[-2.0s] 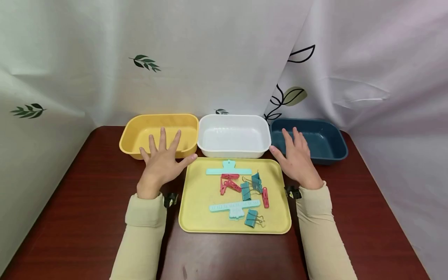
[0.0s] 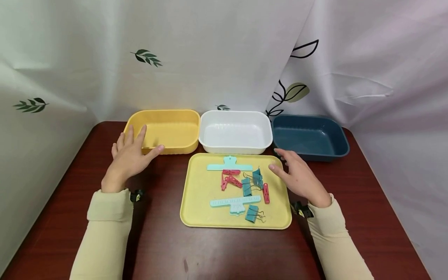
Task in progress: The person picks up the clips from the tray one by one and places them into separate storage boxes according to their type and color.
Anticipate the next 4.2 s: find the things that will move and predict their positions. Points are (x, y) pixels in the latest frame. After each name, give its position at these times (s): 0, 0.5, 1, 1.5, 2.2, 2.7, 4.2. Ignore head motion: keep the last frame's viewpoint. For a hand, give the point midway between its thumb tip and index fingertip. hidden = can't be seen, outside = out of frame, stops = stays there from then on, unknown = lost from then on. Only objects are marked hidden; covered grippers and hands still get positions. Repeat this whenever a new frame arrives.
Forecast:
red clothespin: (266, 193) (266, 193) (266, 193) (266, 193) (267, 194) (267, 193) (271, 180)
left hand: (147, 135) (141, 132) (136, 129) (135, 130) (132, 133) stops
right hand: (271, 158) (270, 172) (270, 180) (267, 188) (262, 190) (263, 191) (270, 177)

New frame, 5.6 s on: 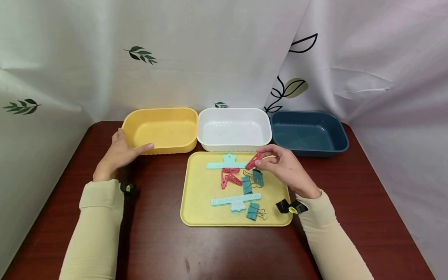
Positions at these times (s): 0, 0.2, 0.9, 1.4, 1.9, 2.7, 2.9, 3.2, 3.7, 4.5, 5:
red clothespin: (253, 162) (249, 159) (233, 146) (219, 140) (204, 136) (189, 130) (187, 131) (184, 132) (183, 134) (178, 143) (178, 143)
right hand: (253, 158) (249, 155) (233, 144) (219, 139) (204, 135) (189, 131) (185, 131) (182, 132) stops

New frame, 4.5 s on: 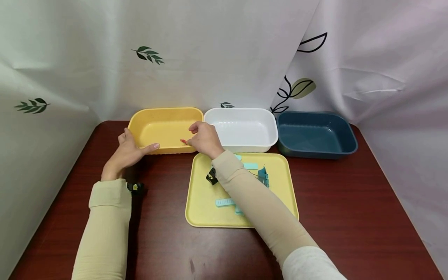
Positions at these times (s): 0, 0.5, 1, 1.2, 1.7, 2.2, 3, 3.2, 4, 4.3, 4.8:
right hand: (183, 136) (185, 134) (192, 132) (194, 131) (199, 131) (205, 132) (215, 138) (216, 140) (221, 151) (223, 156) (224, 162)

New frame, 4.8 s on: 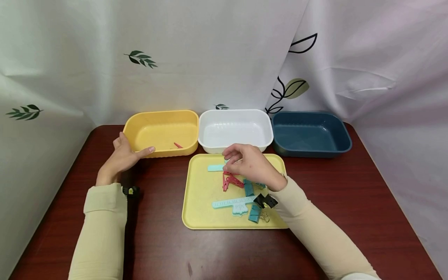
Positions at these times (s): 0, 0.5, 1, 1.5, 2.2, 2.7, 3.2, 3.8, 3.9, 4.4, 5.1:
red clothespin: (236, 182) (236, 182) (236, 182) (236, 182) (235, 181) (235, 181) (235, 182) (232, 180) (231, 180) (226, 179) (219, 172)
right hand: (219, 164) (224, 169) (227, 176) (231, 179) (235, 183) (236, 187) (237, 188) (234, 187) (233, 186) (227, 184) (219, 178)

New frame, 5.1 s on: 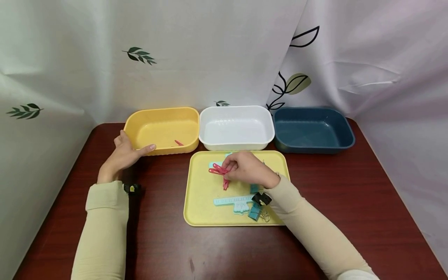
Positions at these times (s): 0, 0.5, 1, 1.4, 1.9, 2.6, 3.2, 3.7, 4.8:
red clothespin: (219, 170) (211, 162) (205, 154) (201, 148) (193, 142) (187, 136) (183, 135) (180, 134) hidden
right hand: (220, 176) (212, 168) (206, 161) (199, 155) (192, 148) (186, 142) (182, 139) (179, 140) (179, 137)

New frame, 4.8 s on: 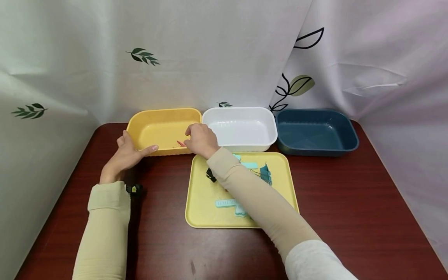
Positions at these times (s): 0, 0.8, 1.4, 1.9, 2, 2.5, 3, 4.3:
right hand: (181, 138) (184, 138) (187, 141) (193, 144) (195, 144) (202, 147) (207, 154) (220, 173)

